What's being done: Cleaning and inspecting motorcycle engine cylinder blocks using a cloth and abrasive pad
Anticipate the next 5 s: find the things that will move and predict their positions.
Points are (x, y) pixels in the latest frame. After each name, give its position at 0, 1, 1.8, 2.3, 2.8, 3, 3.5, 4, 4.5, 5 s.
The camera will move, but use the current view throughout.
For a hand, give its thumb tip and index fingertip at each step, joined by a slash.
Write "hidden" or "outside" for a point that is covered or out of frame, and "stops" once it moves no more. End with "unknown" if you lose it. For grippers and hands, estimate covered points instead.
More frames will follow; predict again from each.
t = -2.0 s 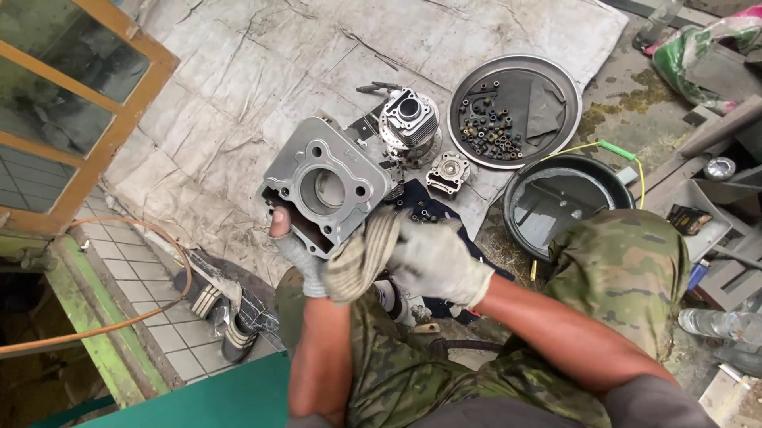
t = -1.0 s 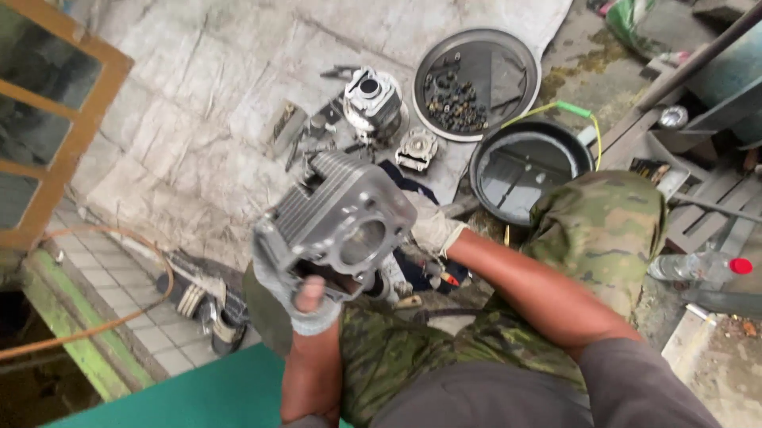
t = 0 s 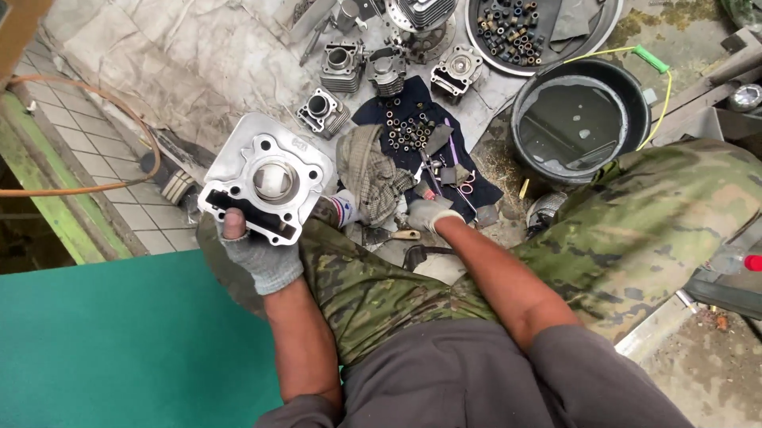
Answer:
finned silver engine cylinder block: (269, 180) (356, 156) (326, 191) (295, 222) (349, 238) (362, 236) (368, 236) (350, 244) (333, 237) (339, 255)
left hand: (224, 203)/(219, 160) (303, 168)/(319, 137) (277, 194)/(287, 160) (277, 251)/(232, 220) (367, 287)/(310, 232) (380, 288)/(329, 230) (388, 271)/(320, 234) (352, 292)/(312, 259) (327, 260)/(276, 234) (376, 314)/(277, 240)
right hand: (409, 224)/(418, 223) (462, 207)/(461, 204) (458, 206)/(460, 204) (387, 168)/(376, 155) (371, 222)/(353, 183) (377, 214)/(358, 186) (394, 197)/(376, 175) (387, 205)/(368, 186) (362, 254)/(346, 204) (370, 240)/(351, 196)

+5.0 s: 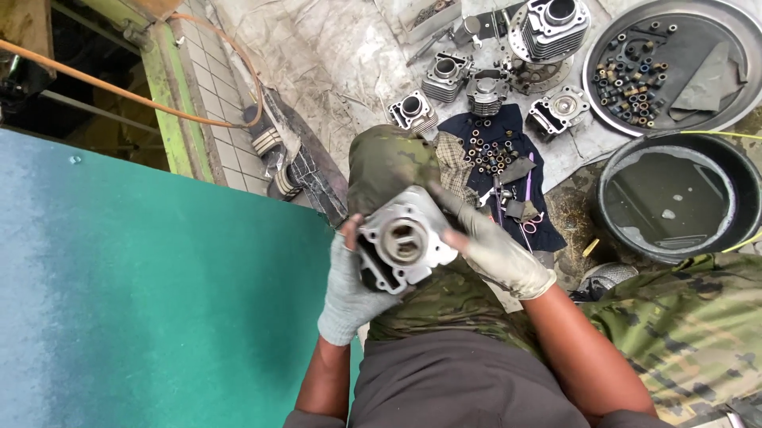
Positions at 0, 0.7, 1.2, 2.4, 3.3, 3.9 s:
finned silver engine cylinder block: (402, 240) (430, 246) (428, 250) (485, 254) (467, 219) (439, 212)
left hand: (417, 305)/(353, 208) (440, 313)/(378, 228) (435, 295)/(372, 222) (491, 296)/(451, 234) (461, 245)/(417, 176) (376, 184)/(399, 184)
right hand: (437, 235)/(429, 192) (478, 219)/(451, 185) (480, 221)/(451, 191) (552, 210)/(479, 180) (510, 171)/(496, 181) (494, 212)/(489, 187)

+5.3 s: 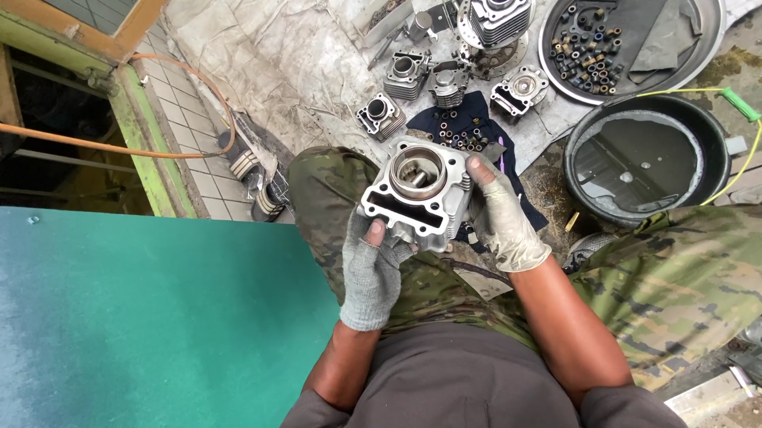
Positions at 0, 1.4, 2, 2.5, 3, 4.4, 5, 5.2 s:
finned silver engine cylinder block: (417, 194) (438, 230) (450, 211) (434, 218) (399, 208) (425, 200) (393, 195) (386, 199)
left hand: (380, 219)/(373, 202) (356, 259)/(379, 191) (463, 285)/(390, 199) (450, 273)/(376, 223) (406, 265)/(343, 192) (392, 222)/(370, 170) (370, 210)/(350, 165) (355, 206)/(340, 164)
right hand: (469, 157)/(457, 152) (487, 205)/(449, 175) (498, 173)/(468, 166) (468, 155)/(446, 172) (447, 188)/(428, 175) (451, 170)/(436, 188) (434, 194)/(413, 195) (419, 203)/(405, 202)

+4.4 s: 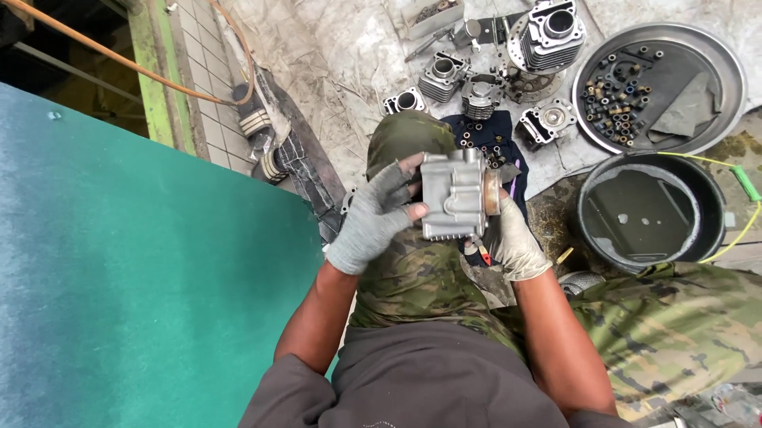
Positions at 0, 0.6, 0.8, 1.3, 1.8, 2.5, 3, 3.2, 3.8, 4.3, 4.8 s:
finned silver engine cylinder block: (458, 195) (434, 181) (426, 183) (408, 178) (388, 185) (391, 185) (393, 185) (398, 185) (399, 187) (375, 192) (338, 211)
left hand: (428, 208)/(416, 151) (414, 189)/(400, 141) (400, 181)/(390, 136) (366, 164)/(372, 138) (371, 169)/(345, 141) (367, 188)/(345, 145) (362, 195)/(344, 149) (362, 207)/(347, 159) (367, 214)/(349, 165) (370, 203)/(324, 157) (302, 215)/(312, 172)
right hand: (488, 172)/(465, 187) (476, 189)/(444, 188) (461, 194)/(436, 192) (447, 215)/(449, 197) (408, 228)/(445, 174) (409, 229)/(437, 174) (413, 228)/(434, 174) (417, 230)/(432, 177) (421, 225)/(433, 178) (413, 237)/(424, 197) (375, 293)/(360, 261)

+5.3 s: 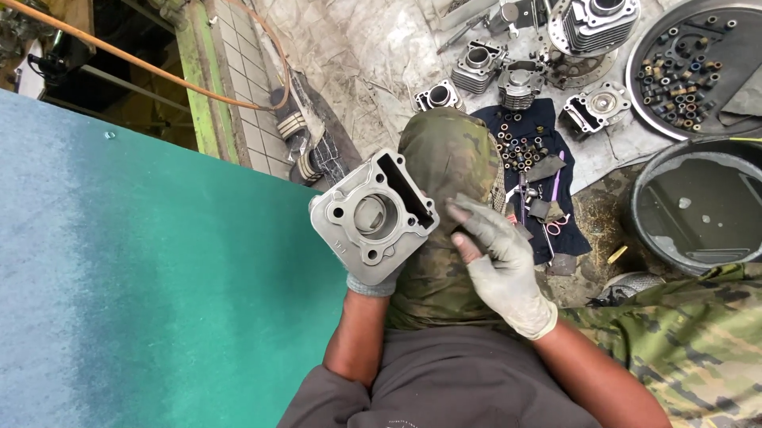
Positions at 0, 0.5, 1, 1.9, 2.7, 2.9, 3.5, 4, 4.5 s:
finned silver engine cylinder block: (374, 215) (383, 220) (397, 225) (429, 236) (431, 230) (430, 234) (448, 260) (445, 255) (445, 264)
left hand: (345, 230)/(349, 183) (363, 233)/(365, 183) (376, 249)/(373, 188) (413, 252)/(388, 175) (438, 276)/(392, 179) (437, 289)/(390, 182) (435, 260)/(431, 215) (450, 304)/(432, 275) (421, 254)/(421, 231)
right hand: (451, 233)/(451, 208) (443, 240)/(446, 207) (454, 264)/(445, 207) (450, 281)/(445, 218) (452, 277)/(450, 200) (453, 283)/(448, 204) (472, 305)/(455, 214) (476, 321)/(465, 221) (471, 310)/(459, 234)

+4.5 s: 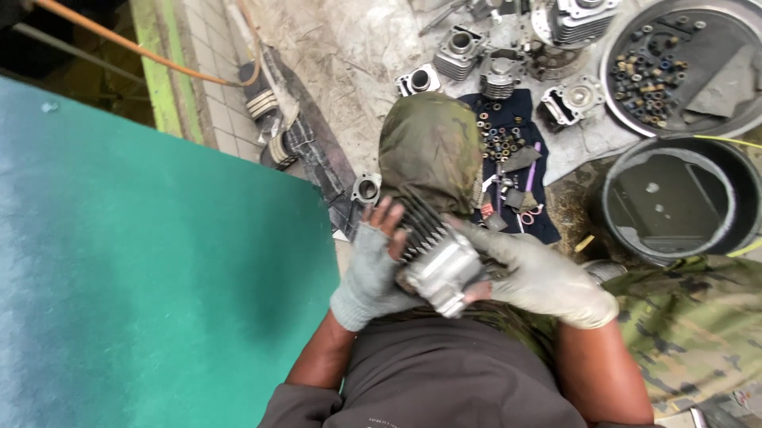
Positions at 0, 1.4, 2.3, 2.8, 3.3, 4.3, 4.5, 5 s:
finned silver engine cylinder block: (436, 254) (374, 204) (417, 168) (428, 175) (427, 202) (427, 237) (427, 240) (431, 243)
small metal flanged part with stem: (501, 182) (501, 182) (501, 182) (511, 182) (539, 188) (544, 113) (500, 155) (474, 169)
left hand: (411, 244)/(413, 220) (372, 235)/(326, 161) (414, 181)/(369, 144) (421, 190)/(382, 150) (431, 236)/(377, 159) (418, 269)/(394, 193) (416, 255)/(399, 198) (428, 278)/(395, 187)
right hand: (460, 301)/(448, 223) (474, 150)/(473, 127) (506, 188)/(507, 177) (511, 186)/(521, 190) (531, 185)/(535, 188) (565, 121)/(561, 105) (532, 170)/(528, 146) (503, 184)/(507, 165)

